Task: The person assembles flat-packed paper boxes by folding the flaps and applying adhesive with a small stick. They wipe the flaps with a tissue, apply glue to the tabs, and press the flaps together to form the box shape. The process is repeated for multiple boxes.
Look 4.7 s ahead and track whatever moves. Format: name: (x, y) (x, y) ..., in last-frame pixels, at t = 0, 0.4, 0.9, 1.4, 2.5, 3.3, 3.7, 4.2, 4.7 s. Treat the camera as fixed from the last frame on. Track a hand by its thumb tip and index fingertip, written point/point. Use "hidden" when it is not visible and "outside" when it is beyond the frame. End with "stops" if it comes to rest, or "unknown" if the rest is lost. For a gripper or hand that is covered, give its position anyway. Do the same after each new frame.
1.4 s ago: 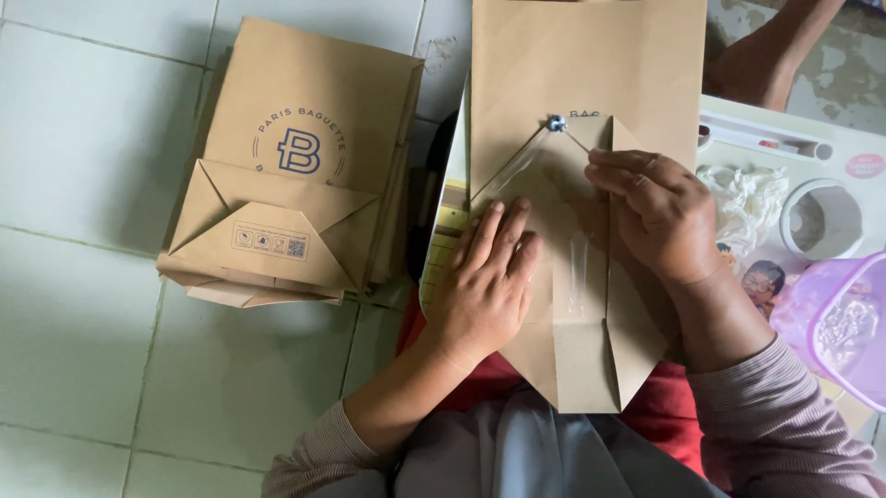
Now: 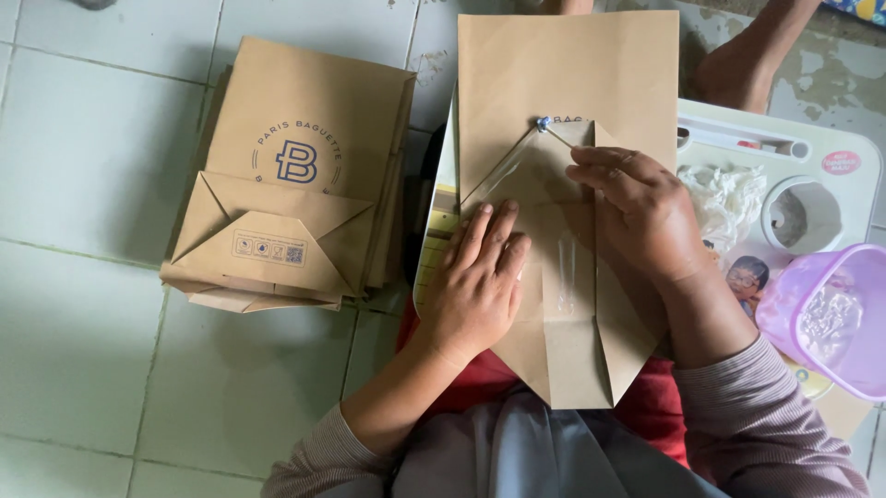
thin glue stick with blue tip: (561, 138) (577, 141) (516, 184) (500, 201) (550, 159) (624, 156) (881, 292) outside (722, 270)
left hand: (516, 268)/(523, 238) (518, 267)/(524, 237) (515, 267)/(525, 238) (515, 267)/(528, 229) (518, 268)/(526, 241) (514, 271)/(525, 239) (524, 240)/(543, 212) (517, 244)/(539, 223) (526, 241)/(544, 211)
right hand: (608, 172)/(573, 170) (634, 166)/(592, 166) (569, 208)/(534, 209) (545, 231)/(518, 231) (590, 193)/(565, 193) (690, 203)/(646, 201) outside outside (769, 303)/(767, 297)

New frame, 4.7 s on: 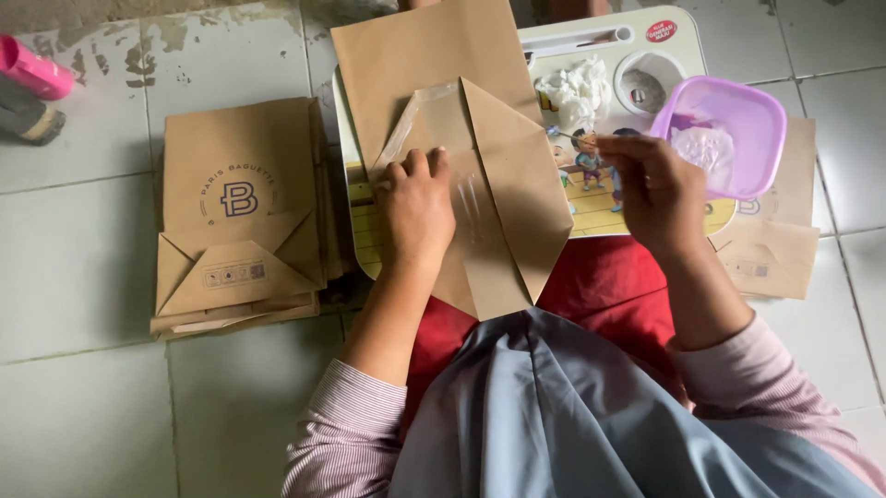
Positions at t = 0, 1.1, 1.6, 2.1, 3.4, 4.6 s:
thin glue stick with blue tip: (572, 137) (537, 129) (504, 110) (520, 119) (772, 162) (597, 188)
brown paper bag with open bottom flaps: (455, 152) (455, 153) (454, 152) (455, 149) (451, 137) (440, 139)
left hand: (435, 186)/(438, 156) (438, 186)/(437, 155) (432, 192)/(437, 159) (434, 190)/(439, 152) (510, 231)/(513, 200) (529, 233)/(528, 208)
right hand: (618, 147)/(609, 141) (571, 140)/(563, 136) (544, 112)/(527, 104) (565, 121)/(544, 112) (829, 187)/(825, 173) (626, 206)/(614, 203)

